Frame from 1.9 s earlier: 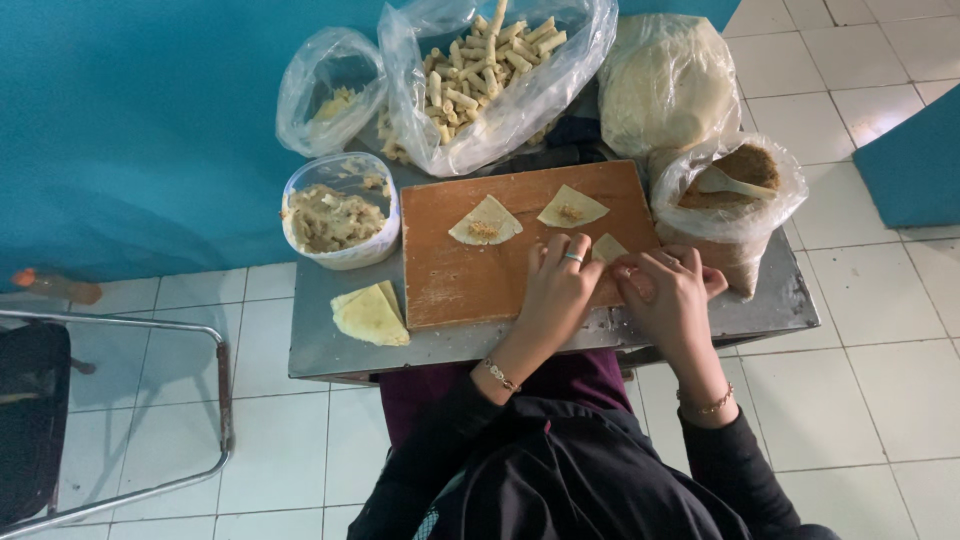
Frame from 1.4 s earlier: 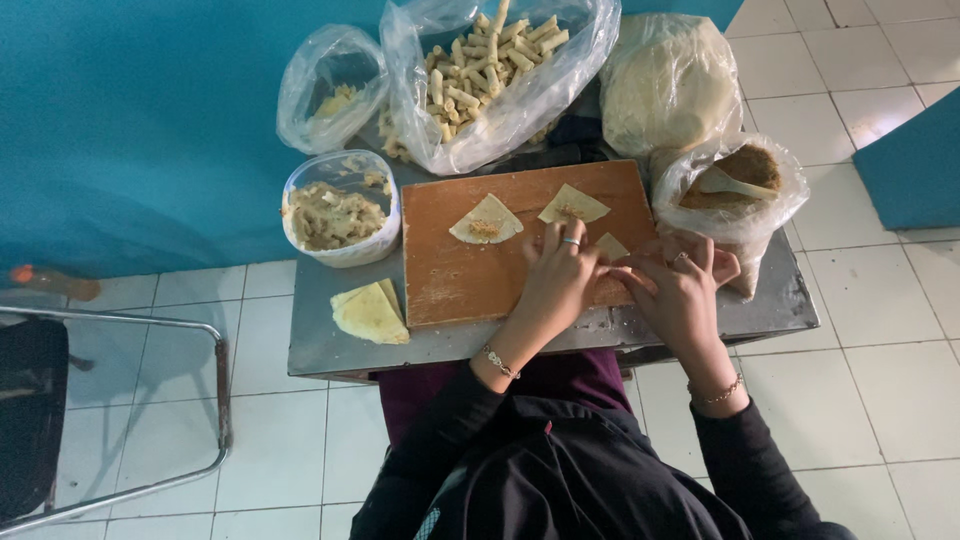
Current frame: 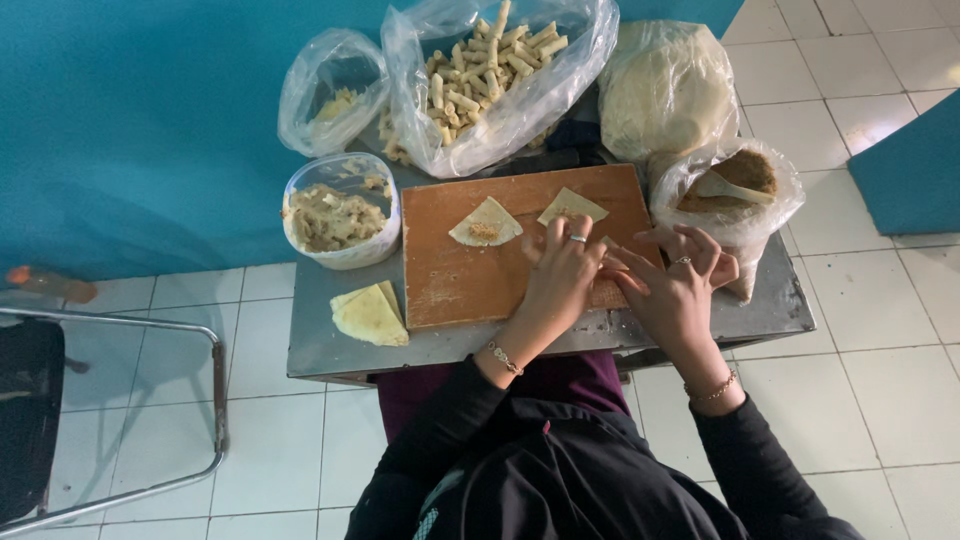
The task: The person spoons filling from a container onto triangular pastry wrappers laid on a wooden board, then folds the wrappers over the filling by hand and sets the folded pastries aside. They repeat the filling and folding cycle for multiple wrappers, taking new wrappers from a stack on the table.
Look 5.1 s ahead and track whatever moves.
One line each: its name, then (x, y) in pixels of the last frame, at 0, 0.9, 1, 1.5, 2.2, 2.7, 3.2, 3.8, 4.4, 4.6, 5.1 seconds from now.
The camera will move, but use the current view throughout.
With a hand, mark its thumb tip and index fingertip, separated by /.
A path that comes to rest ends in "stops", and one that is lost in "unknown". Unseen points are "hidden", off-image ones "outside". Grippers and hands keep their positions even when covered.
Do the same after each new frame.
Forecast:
filled triangular pastry wrapper: (609, 252) (609, 249) (610, 245) (615, 236) (612, 228) (517, 171) hidden hidden hidden hidden hidden
left hand: (592, 265)/(598, 252) (589, 261)/(597, 245) (587, 253)/(597, 238) (588, 254)/(602, 233) (518, 236)/(530, 214) (452, 234)/(442, 223) (461, 230)/(458, 230) (478, 220)/(479, 205) (489, 229)/(495, 199) (489, 230)/(491, 215) (489, 246)/(494, 224)
right hand: (616, 273)/(615, 253) (620, 258)/(622, 247) (620, 251)/(622, 241) (631, 240)/(623, 233) (631, 237)/(630, 230) (546, 163)/(545, 166) (522, 233)/(534, 221) (518, 226)/(520, 217) (506, 232)/(502, 190) (504, 234)/(502, 188) (506, 250)/(504, 181)

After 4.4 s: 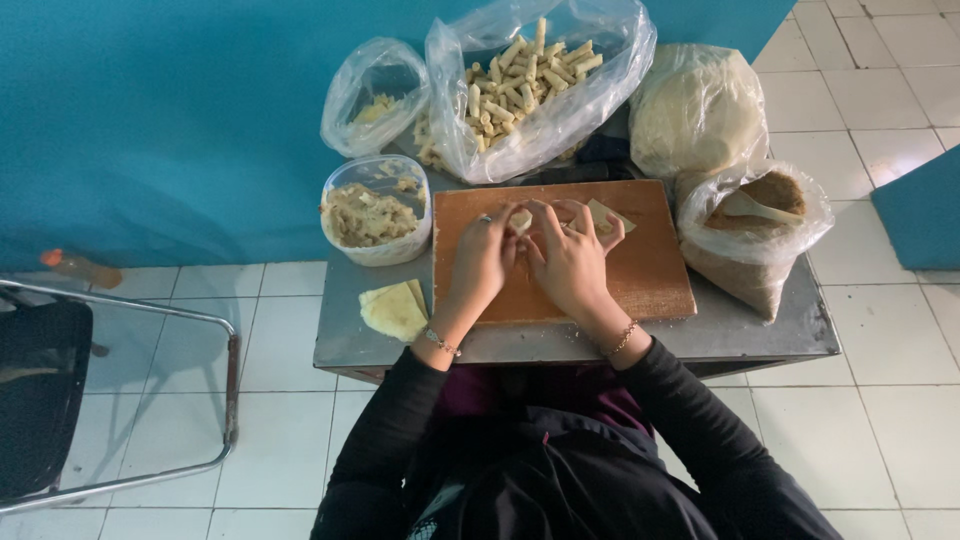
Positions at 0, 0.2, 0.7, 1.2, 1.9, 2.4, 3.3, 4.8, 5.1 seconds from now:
filled triangular pastry wrapper: (519, 224) (519, 224) (516, 230) (520, 224) (517, 222) (518, 222) (522, 222) (520, 209) (522, 204)
left hand: (510, 238)/(519, 209) (511, 239)/(514, 224) (510, 255)/(516, 234) (515, 233)/(511, 227) (513, 233)/(508, 227) (514, 234)/(507, 228) (512, 226)/(508, 224) (506, 224)/(515, 203) (508, 216)/(516, 196)
right hand: (528, 242)/(527, 200) (526, 244)/(527, 198) (526, 259)/(529, 191) (527, 245)/(526, 196) (531, 236)/(528, 231) (523, 246)/(525, 220) (537, 235)/(528, 213) (537, 221)/(531, 216) (541, 216)/(529, 201)

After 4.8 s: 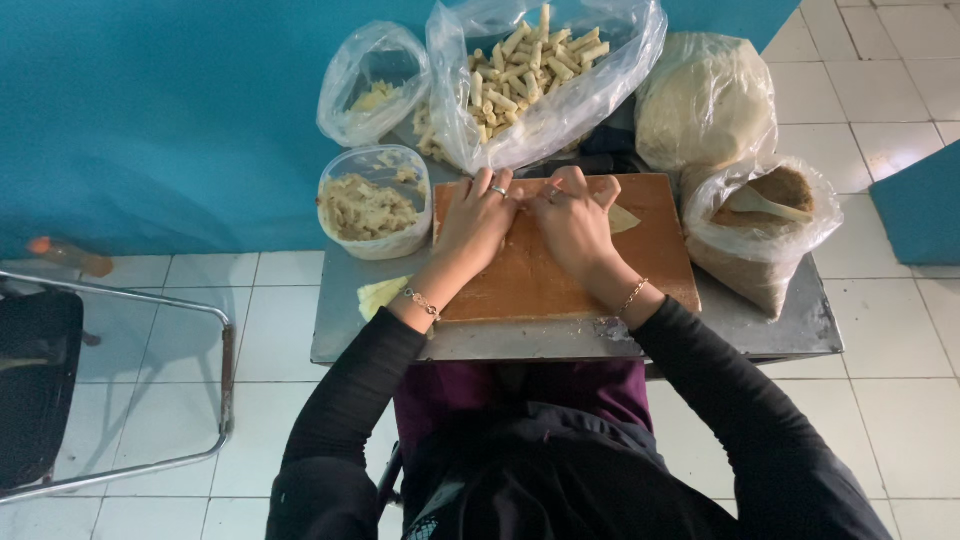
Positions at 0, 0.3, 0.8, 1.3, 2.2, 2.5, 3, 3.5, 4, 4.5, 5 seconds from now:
filled triangular pastry wrapper: (522, 201) (524, 196) (518, 192) (508, 183) hidden hidden hidden hidden hidden hidden hidden
filled triangular pastry wrapper: (621, 219) (621, 219) (621, 219) (621, 219) (604, 217) (608, 216) (613, 218) (607, 213) stops
left hand: (506, 216)/(516, 195) (508, 208)/(516, 188) (476, 232)/(497, 187) (465, 265)/(473, 247) (564, 219)/(563, 217) (568, 216)/(577, 198) (593, 211)/(605, 201) (591, 206)/(598, 202) (576, 215)/(579, 211) (601, 213)/(593, 212) (580, 221)/(578, 215)
right hand: (538, 213)/(531, 208) (541, 208)/(529, 192) (537, 206)/(527, 195) (524, 186)/(523, 177) (623, 222)/(635, 218) (623, 222)/(638, 222) (617, 220)/(632, 180) (616, 230)/(617, 185) (612, 239)/(604, 183) (609, 217)/(603, 212) (613, 223)/(605, 203)

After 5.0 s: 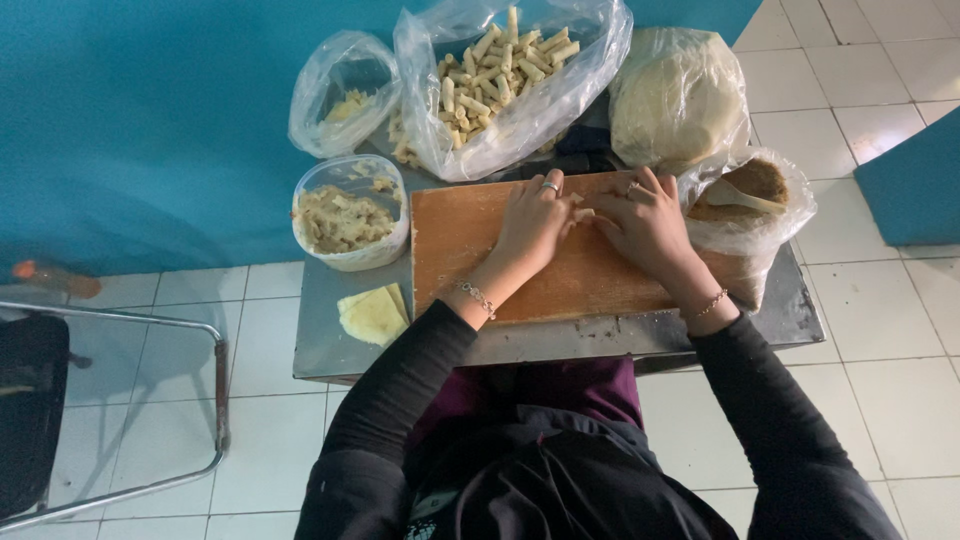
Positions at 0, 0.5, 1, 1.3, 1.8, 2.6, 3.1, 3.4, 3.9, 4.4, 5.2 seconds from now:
filled triangular pastry wrapper: (582, 214) (577, 209) (581, 207) (579, 202) (579, 194) (564, 189) hidden hidden hidden hidden hidden
thin stack of triangular wrappers: (372, 315) (372, 315) (372, 315) (372, 315) (372, 315) (372, 315) (389, 315) (391, 315) (388, 321) (474, 273) (497, 301)
left hand: (564, 220)/(562, 214) (566, 210)/(567, 206) (564, 211)/(567, 206) (567, 207)/(562, 206) (553, 209)/(559, 189) (432, 268)/(438, 251) (384, 310)/(370, 291) (393, 313)/(380, 283) (379, 305)/(372, 299) (443, 300)/(442, 269) (501, 321)/(496, 295)
right hand: (597, 221)/(588, 201) (588, 215)/(585, 209) (585, 214)/(589, 195) (589, 212)/(584, 204) (597, 208)/(584, 198) (565, 191)/(563, 186) (519, 163)/(545, 78) (485, 261)/(487, 190) (467, 302)/(457, 258) (503, 269)/(514, 246) (518, 317)/(517, 304)

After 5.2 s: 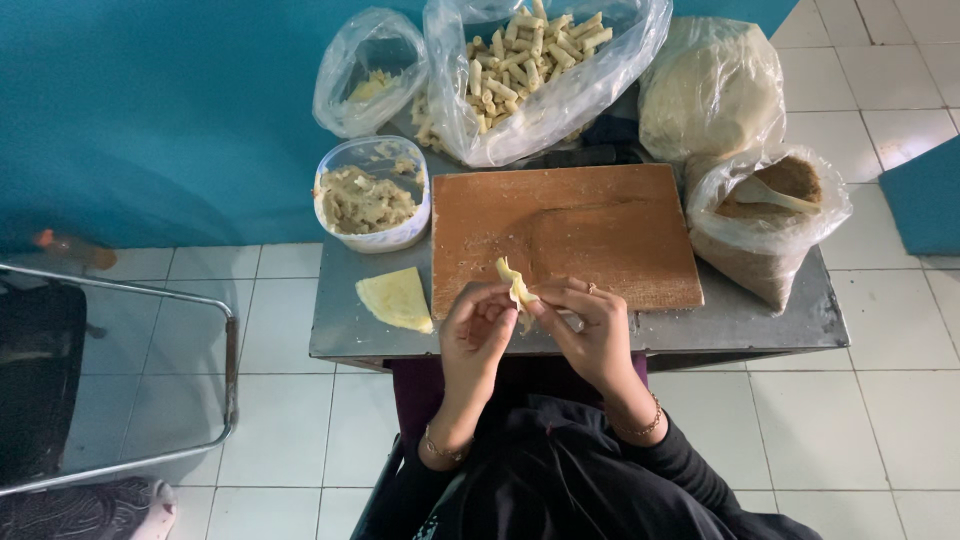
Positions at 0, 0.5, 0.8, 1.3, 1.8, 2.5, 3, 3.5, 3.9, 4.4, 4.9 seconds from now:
thin stack of triangular wrappers: (516, 289) (507, 300) (515, 301) (515, 313) (500, 308) (506, 316) (517, 308) (526, 316) (529, 322) stops
plain triangular pastry wrapper: hidden hidden hidden (546, 301) (708, 252) (640, 265) (653, 269) stops
left hand: (515, 311)/(512, 285) (519, 315)/(502, 287) (525, 319)/(512, 291) (511, 318)/(505, 298) (482, 318)/(471, 309) (486, 314)/(487, 304) (508, 312)/(519, 289) (527, 319)/(518, 286) (527, 318)/(515, 293) (517, 313)/(516, 299) (519, 317)/(518, 304)
right hand: (532, 308)/(532, 294) (535, 318)/(524, 309) (540, 319)/(536, 311) (563, 296)/(556, 294) (750, 256)/(744, 247) (617, 293)/(635, 274) (528, 332)/(542, 304) (547, 320)/(544, 314) (553, 318)/(544, 316) (545, 331)/(542, 326) (555, 326)/(543, 316)

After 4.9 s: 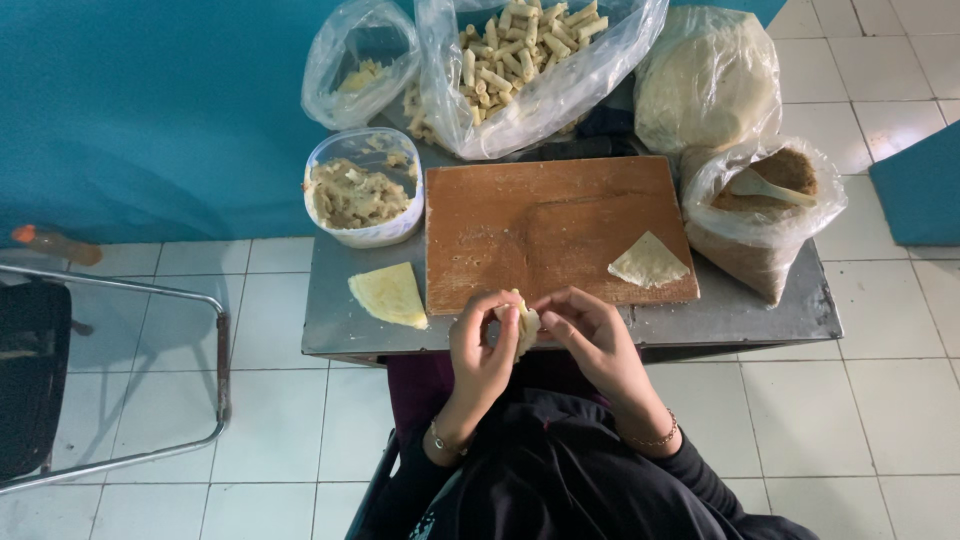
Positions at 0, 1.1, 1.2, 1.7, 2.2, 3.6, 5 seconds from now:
thin stack of triangular wrappers: (522, 322) (508, 304) (512, 305) (527, 320) (519, 319) (497, 294) (484, 317)
plain triangular pastry wrapper: hidden (552, 300) (545, 305) (545, 316) (543, 319) (573, 265) (573, 265)
left hand: (514, 311)/(513, 298) (478, 308)/(458, 306) (470, 308)/(450, 307) (511, 337)/(497, 331) (515, 320)/(494, 314) (489, 303)/(469, 284) (473, 309)/(448, 283)
right hand: (550, 319)/(538, 310) (592, 295)/(585, 294) (593, 297)/(590, 294) (535, 315)/(537, 317) (546, 314)/(554, 312) (511, 328)/(520, 296) (542, 323)/(532, 307)

